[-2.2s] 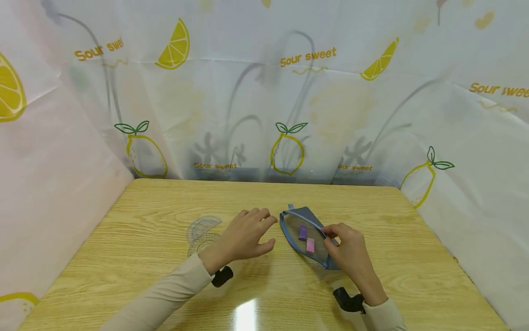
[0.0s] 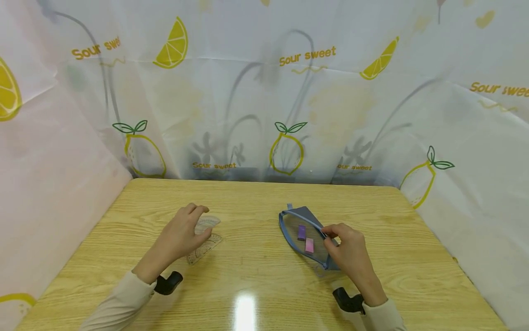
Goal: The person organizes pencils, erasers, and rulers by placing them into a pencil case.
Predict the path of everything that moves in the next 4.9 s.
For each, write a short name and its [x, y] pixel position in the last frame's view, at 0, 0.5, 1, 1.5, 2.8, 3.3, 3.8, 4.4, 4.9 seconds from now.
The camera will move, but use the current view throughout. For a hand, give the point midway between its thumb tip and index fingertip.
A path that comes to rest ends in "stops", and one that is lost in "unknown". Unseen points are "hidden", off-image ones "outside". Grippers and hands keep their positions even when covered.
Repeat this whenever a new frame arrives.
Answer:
frosted plastic protractor: [207, 222] [207, 222] [207, 222] [207, 223] [207, 223] [208, 223] [209, 221] [217, 220] [219, 220]

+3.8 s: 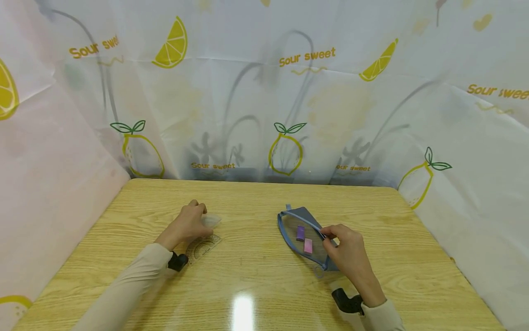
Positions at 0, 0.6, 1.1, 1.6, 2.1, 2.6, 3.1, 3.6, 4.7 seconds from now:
frosted plastic protractor: [209, 222] [217, 221] [219, 221] [225, 221] [237, 221] [248, 222] [260, 225] [274, 230] [291, 233]
left hand: [204, 222] [212, 222] [215, 222] [221, 221] [232, 222] [245, 224] [256, 226] [272, 233] [288, 237]

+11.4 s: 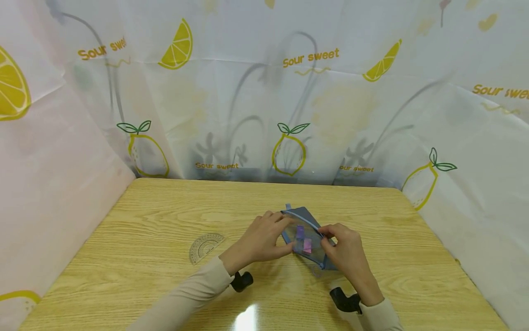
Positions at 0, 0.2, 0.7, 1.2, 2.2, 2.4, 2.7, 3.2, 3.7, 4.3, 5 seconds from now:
left hand: [291, 235] [288, 231] [276, 225] [261, 219] [227, 216] [220, 217] [214, 220] [208, 229] [204, 235] [204, 243] [204, 248]

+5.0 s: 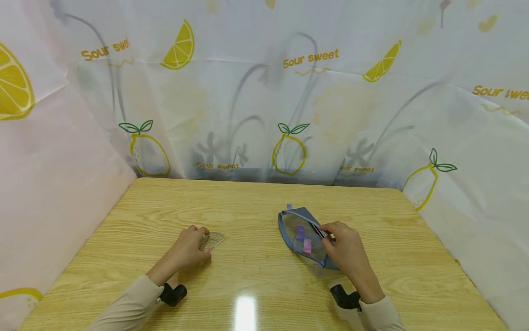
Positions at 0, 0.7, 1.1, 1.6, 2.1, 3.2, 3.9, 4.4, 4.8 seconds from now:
clear protractor with dark markings: [209, 243] [209, 242] [208, 241] [210, 240] [213, 240] [215, 240] [217, 237] [220, 236] [223, 234]
left hand: [205, 247] [203, 245] [204, 244] [206, 244] [205, 246] [208, 244] [210, 240] [215, 237] [221, 236]

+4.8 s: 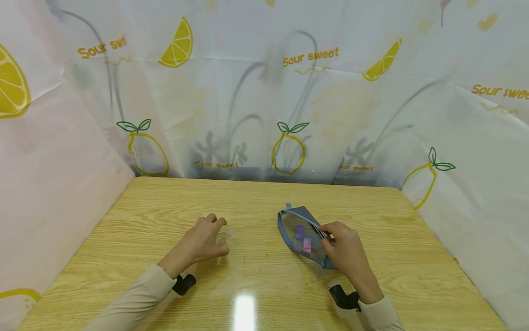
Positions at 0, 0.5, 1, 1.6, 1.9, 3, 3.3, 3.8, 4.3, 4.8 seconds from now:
clear protractor with dark markings: [225, 234] [231, 233] [238, 231] [251, 227] [258, 224] [279, 226] [284, 226] [292, 229] [299, 231] [305, 235]
left hand: [220, 235] [227, 233] [235, 232] [249, 228] [255, 225] [274, 228] [278, 231] [285, 234] [291, 237] [298, 239]

